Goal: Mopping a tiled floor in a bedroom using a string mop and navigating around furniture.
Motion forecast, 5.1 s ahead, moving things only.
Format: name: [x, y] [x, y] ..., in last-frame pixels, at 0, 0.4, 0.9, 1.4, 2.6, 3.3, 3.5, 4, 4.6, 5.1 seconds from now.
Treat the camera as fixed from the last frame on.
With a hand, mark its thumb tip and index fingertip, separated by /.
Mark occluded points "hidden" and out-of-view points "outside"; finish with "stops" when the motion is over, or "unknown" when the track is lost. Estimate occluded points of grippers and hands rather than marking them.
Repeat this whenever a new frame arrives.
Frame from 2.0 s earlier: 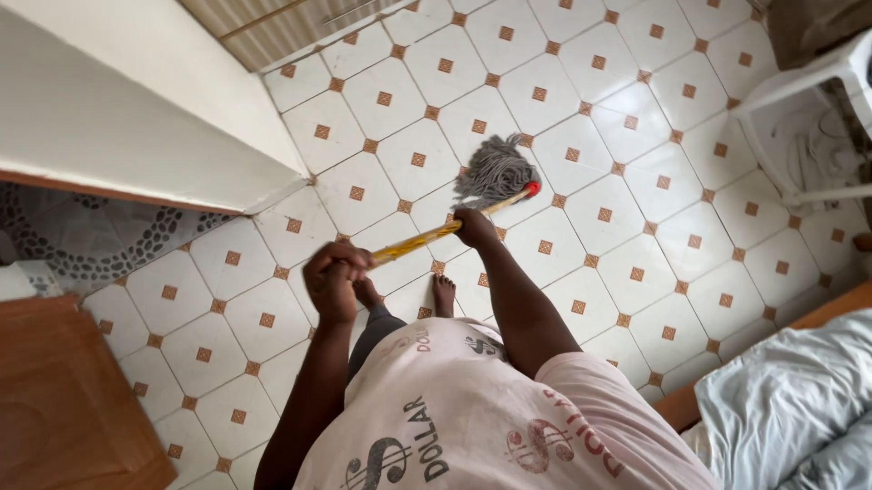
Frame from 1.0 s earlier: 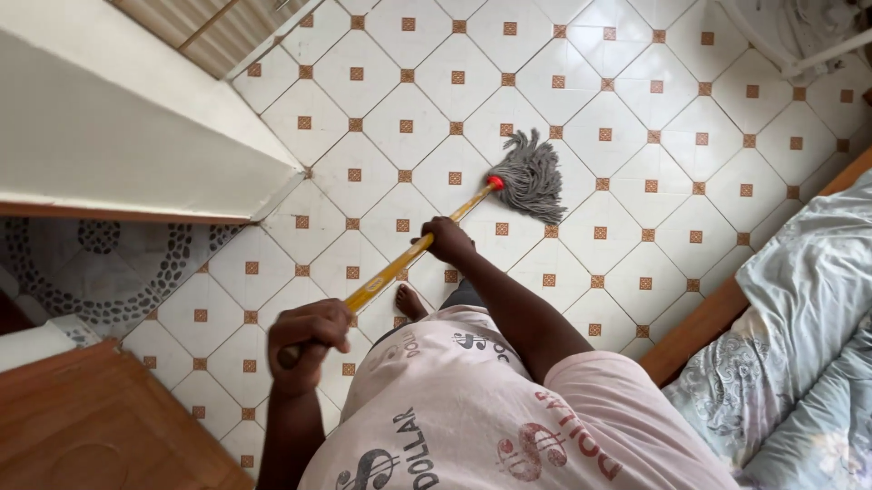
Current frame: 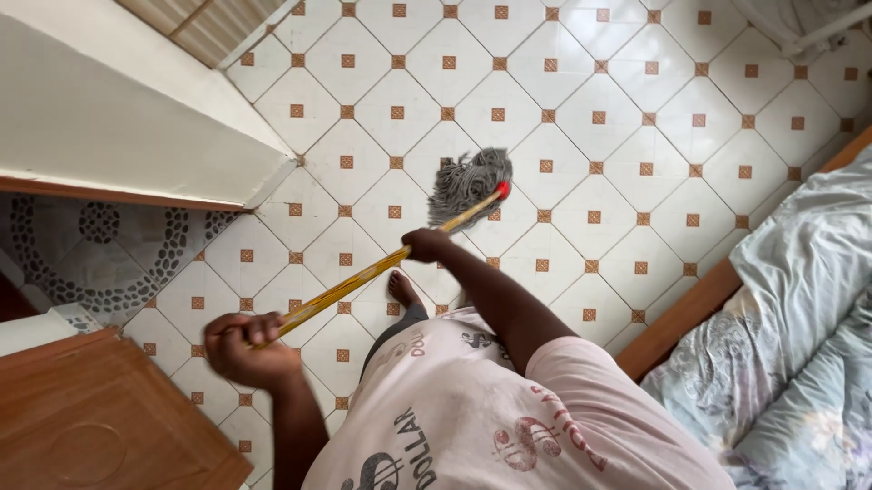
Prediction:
string mop with yellow handle and grey head: [398, 256] [501, 233] [554, 278] [465, 292] [458, 354] [460, 406] [411, 390] [282, 329] [255, 372] [344, 438]
left hand: [246, 332]/[244, 327] [409, 291]/[416, 292] [484, 297]/[493, 310] [357, 360]/[361, 378] [325, 383]/[336, 388] [351, 422]/[363, 435] [262, 418]/[266, 441] [40, 431]/[43, 452] outside outside
right hand: [403, 256]/[404, 251] [492, 232]/[489, 223] [528, 278]/[533, 269] [448, 277]/[451, 281] [445, 332]/[446, 320] [446, 377]/[449, 368] [400, 362]/[408, 362] [294, 305]/[302, 301] [261, 344]/[274, 339] [345, 392]/[354, 389]

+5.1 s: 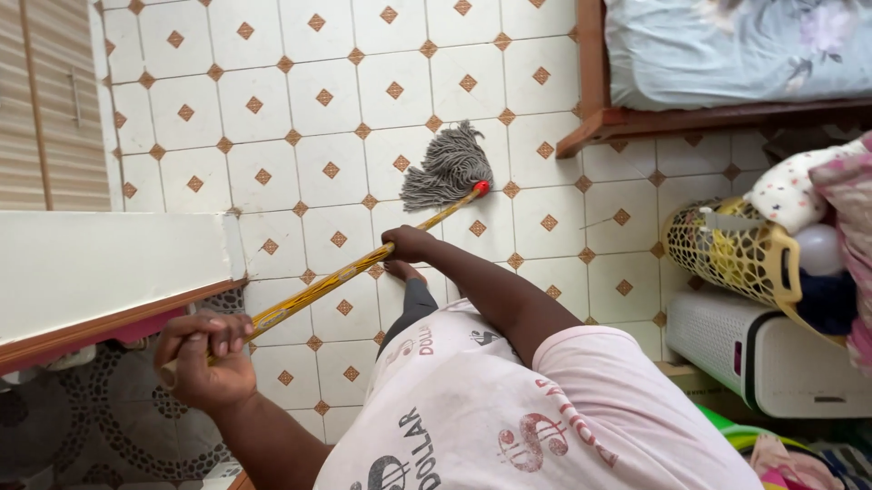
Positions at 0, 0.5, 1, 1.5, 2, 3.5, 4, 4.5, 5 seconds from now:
string mop with yellow handle and grey head: [381, 252] [460, 267] [339, 284] [218, 296] [214, 343] [285, 292] [130, 291] [98, 339] [223, 290]
left hand: [207, 334]/[219, 338] [340, 312]/[354, 324] [151, 378]/[161, 396] [26, 471]/[48, 477] outside [94, 409]/[103, 425] outside outside outside
right hand: [383, 260]/[389, 253] [460, 268]/[459, 258] [359, 282]/[362, 279] [258, 288]/[258, 287] [246, 336]/[250, 327] [326, 276]/[332, 273] [198, 272]/[202, 270] [159, 327]/[166, 323] [268, 274]/[271, 275]

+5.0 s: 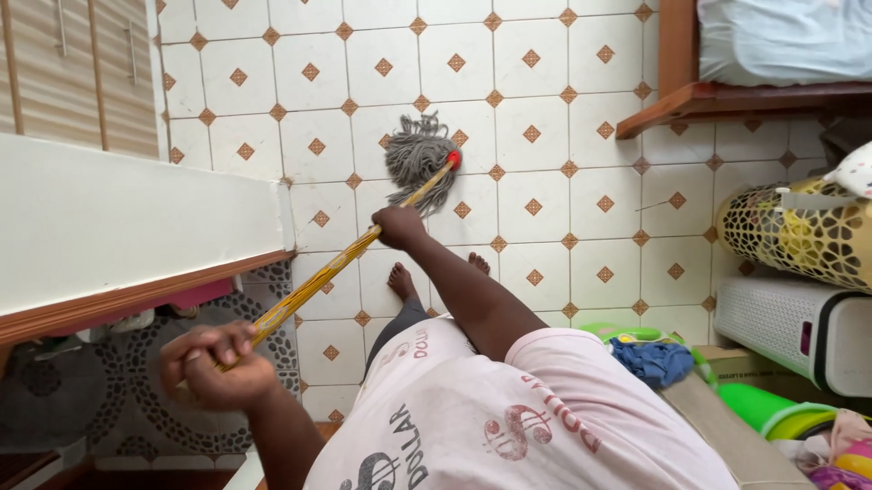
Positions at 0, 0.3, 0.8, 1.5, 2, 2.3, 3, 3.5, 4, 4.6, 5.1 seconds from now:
string mop with yellow handle and grey head: [371, 235] [458, 211] [551, 241] [417, 249] [402, 127] [362, 23] outside outside outside outside outside
left hand: [206, 351]/[217, 341] [334, 285]/[346, 288] [465, 256]/[473, 269] [164, 132]/[170, 133] [146, 65]/[174, 101] outside/[240, 4] outside outside outside outside outside
right hand: [381, 230]/[383, 231] [452, 207]/[449, 204] [525, 235]/[530, 232] [415, 253]/[423, 255] [406, 152]/[409, 153] [357, 71]/[370, 75] [320, 48]/[323, 44] [387, 57]/[395, 46] outside outside outside

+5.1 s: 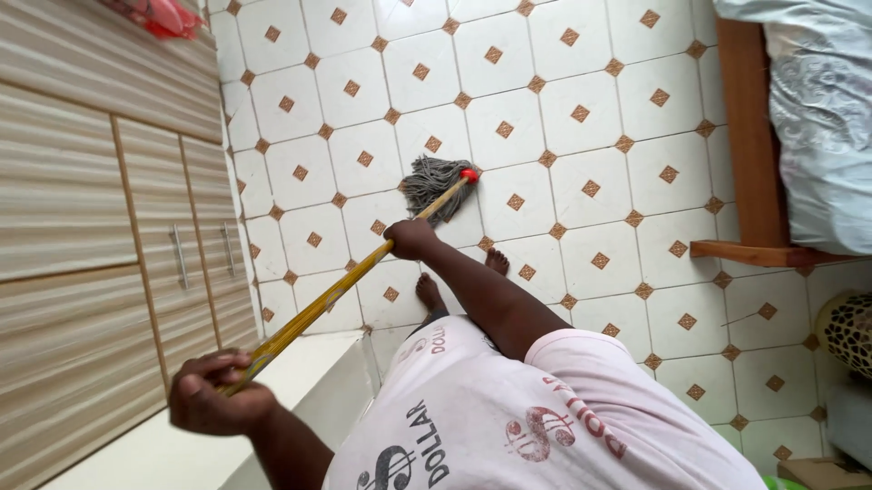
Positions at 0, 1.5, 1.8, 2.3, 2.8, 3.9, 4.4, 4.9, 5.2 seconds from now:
string mop with yellow handle and grey head: [383, 250] [330, 146] [260, 169] [289, 142] [361, 23] outside outside outside outside
left hand: [182, 385]/[228, 363] [207, 193]/[237, 203] [91, 214]/[129, 212] [97, 183]/[147, 202] [218, 20]/[255, 56] outside outside outside outside
right hand: [393, 247]/[395, 249] [360, 165]/[352, 161] [296, 191]/[297, 187] [334, 160]/[333, 159] [393, 60]/[387, 61] outside outside outside outside

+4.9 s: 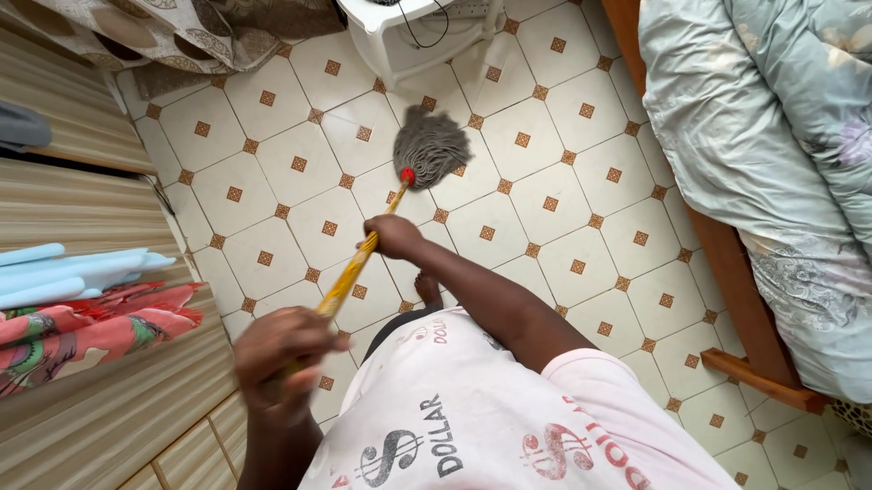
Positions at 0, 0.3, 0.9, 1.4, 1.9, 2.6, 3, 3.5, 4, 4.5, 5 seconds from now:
string mop with yellow handle and grey head: [368, 245] [387, 241] [557, 164] [605, 196] [512, 282] [518, 328] [656, 307] [711, 369] [667, 438] [557, 445] outside
left hand: [312, 368]/[345, 350] [225, 366]/[262, 337] [526, 217]/[534, 200] [552, 224]/[566, 203] [453, 442]/[465, 411] [406, 478]/[412, 453] [632, 409]/[614, 410] [731, 422]/[700, 427] outside outside outside
right hand: [354, 247]/[371, 240] [380, 248]/[387, 245] [523, 171]/[519, 172] [567, 203]/[569, 198] [476, 265]/[481, 265] [486, 306]/[485, 305] [617, 274]/[612, 272] [649, 329]/[656, 335] [605, 370]/[611, 373] [502, 374]/[509, 375] [565, 427]/[569, 429]

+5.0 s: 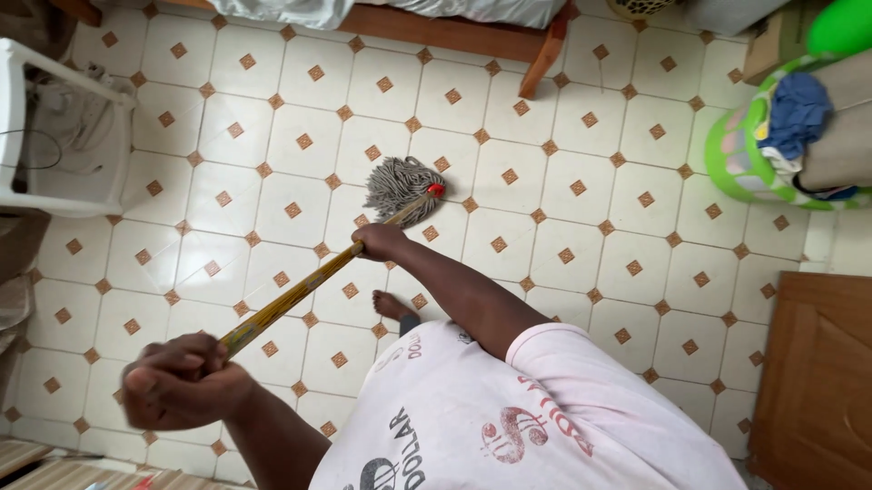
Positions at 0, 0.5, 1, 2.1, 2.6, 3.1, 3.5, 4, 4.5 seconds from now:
string mop with yellow handle and grey head: [352, 252] [523, 217] [528, 270] [387, 383] [540, 340] [653, 382] [613, 425] [526, 422] [410, 432]
left hand: [132, 382]/[187, 369] [473, 288]/[478, 310] [430, 340]/[438, 363] outside [419, 419]/[442, 439] [598, 378]/[594, 411] [492, 356]/[500, 382] [349, 489]/outside outside
right hand: [357, 253]/[362, 251] [502, 217]/[506, 213] [506, 265]/[508, 261] [375, 357]/[384, 353] [512, 320]/[515, 318] [616, 359]/[615, 361] [598, 419]/[596, 415] [510, 390]/[514, 389] [392, 388]/[399, 389]

